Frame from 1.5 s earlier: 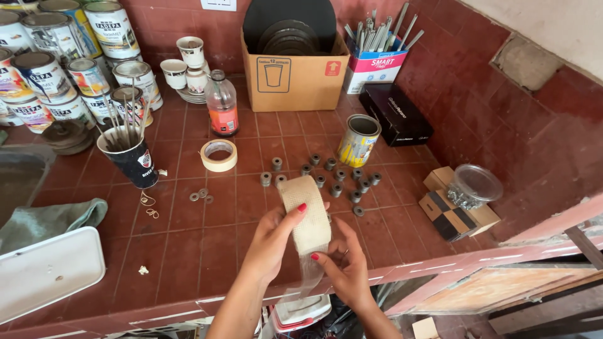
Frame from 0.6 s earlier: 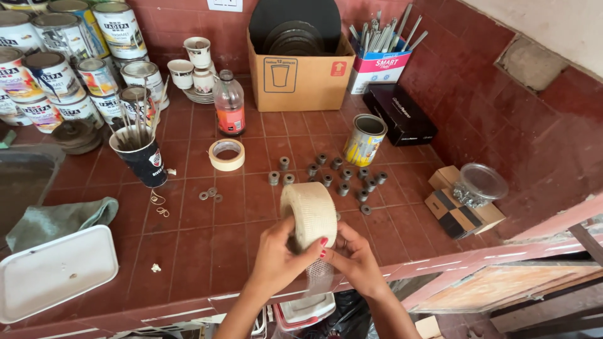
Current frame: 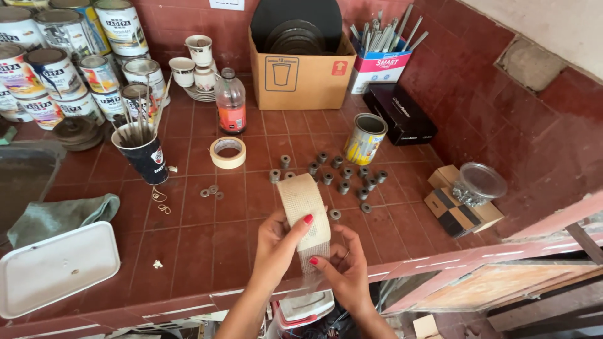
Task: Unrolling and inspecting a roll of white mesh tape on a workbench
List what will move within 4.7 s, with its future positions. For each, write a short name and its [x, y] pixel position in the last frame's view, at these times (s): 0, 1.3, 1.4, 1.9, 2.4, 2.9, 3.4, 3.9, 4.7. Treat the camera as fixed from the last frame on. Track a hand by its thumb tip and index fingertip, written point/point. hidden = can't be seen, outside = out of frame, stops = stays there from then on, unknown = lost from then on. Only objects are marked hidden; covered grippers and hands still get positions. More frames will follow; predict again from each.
roll of white mesh tape: [304, 212] [326, 223] [325, 222] [304, 208] [310, 223] [324, 220] [318, 215] [310, 208] [316, 215]
left hand: [309, 219]/[312, 211] [332, 245]/[328, 223] [334, 243]/[327, 221] [310, 215]/[306, 204] [311, 214]/[314, 212] [331, 253]/[329, 217] [325, 225]/[326, 213] [312, 204]/[320, 196] [332, 242]/[322, 212]
right hand: [314, 259]/[333, 229] [325, 261]/[329, 240] [325, 260]/[330, 240] [321, 270]/[346, 232] [324, 259]/[342, 225] [331, 257]/[332, 235] [327, 249]/[329, 227] [321, 255]/[345, 218] [319, 255]/[320, 237]

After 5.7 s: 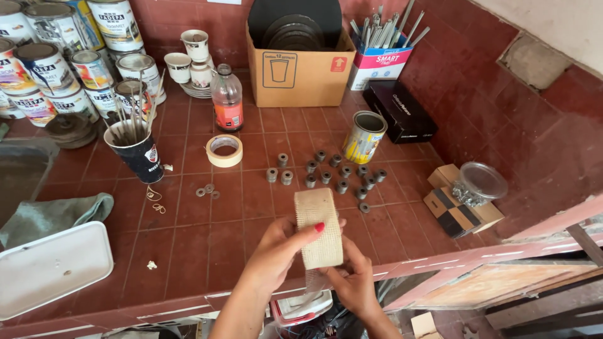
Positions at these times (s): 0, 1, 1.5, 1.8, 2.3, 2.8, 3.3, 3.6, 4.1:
roll of white mesh tape: [318, 228] [311, 211] [312, 220] [313, 223] [316, 213] [301, 197] [301, 208] [303, 213] [310, 208]
left hand: [323, 229]/[333, 214] [324, 234]/[318, 210] [313, 219]/[315, 212] [304, 213]/[311, 217] [330, 237]/[325, 223] [309, 206]/[314, 188] [298, 200]/[314, 195] [291, 195]/[314, 195] [328, 241]/[314, 209]
right hand: [319, 265]/[333, 231] [319, 275]/[338, 222] [319, 261]/[341, 218] [322, 261]/[330, 233] [326, 244]/[321, 230] [311, 267]/[332, 225] [313, 249]/[340, 209] [311, 249]/[320, 218] [322, 243]/[320, 220]

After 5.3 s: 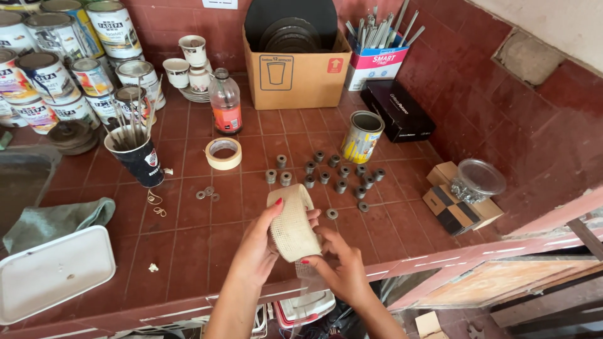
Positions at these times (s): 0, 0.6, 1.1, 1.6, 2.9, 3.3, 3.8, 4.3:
roll of white mesh tape: [293, 223] [307, 217] [299, 199] [305, 213] [278, 210] [256, 215] [240, 226] [248, 214]
left hand: [283, 204]/[304, 201] [314, 233]/[314, 215] [300, 199]/[312, 184] [313, 212]/[322, 194] [293, 232]/[282, 200] [258, 220]/[270, 199] [216, 211]/[251, 205] [259, 236]/[254, 215]
right hand: [306, 260]/[316, 232] [312, 249]/[316, 233] [314, 260]/[326, 238] [323, 250]/[327, 249] [294, 250]/[301, 217] [281, 251]/[298, 210] [264, 256]/[266, 225] [258, 248]/[260, 231]

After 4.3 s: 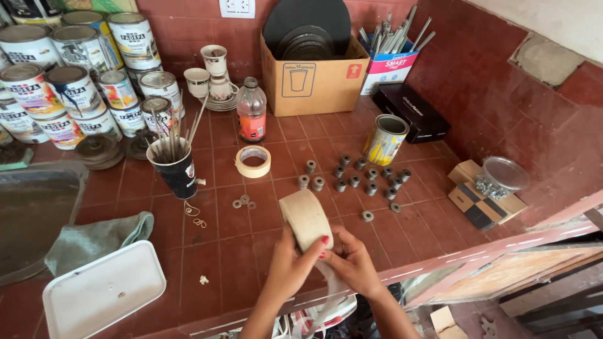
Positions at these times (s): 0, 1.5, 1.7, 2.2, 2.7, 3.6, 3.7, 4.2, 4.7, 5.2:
roll of white mesh tape: [306, 221] [368, 211] [366, 204] [388, 218] [405, 229] [378, 220] [370, 219] [346, 218] [348, 207] [351, 220]
left hand: [325, 242]/[310, 222] [392, 229]/[368, 210] [388, 211]/[374, 195] [409, 208]/[406, 202] [417, 227]/[414, 215] [402, 246]/[377, 217] [394, 246]/[368, 215] [363, 239]/[347, 210] [371, 228]/[358, 198] [362, 226]/[358, 208]
right hand: [320, 254]/[318, 237] [381, 240]/[381, 230] [386, 251]/[397, 212] [402, 252]/[414, 217] [414, 261]/[409, 235] [427, 239]/[429, 232] [431, 238]/[433, 233] [440, 279]/[441, 272] [369, 259]/[375, 245] [368, 255]/[381, 220]

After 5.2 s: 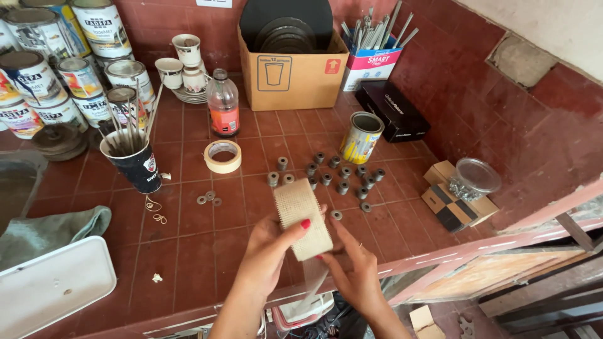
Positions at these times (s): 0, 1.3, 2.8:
roll of white mesh tape: [302, 219] [309, 271] [305, 264]
left hand: [309, 226]/[310, 207] [314, 299]/[295, 256] [294, 284]/[281, 242]
right hand: [320, 255]/[334, 220] [341, 237]/[337, 211] [342, 213]/[319, 241]

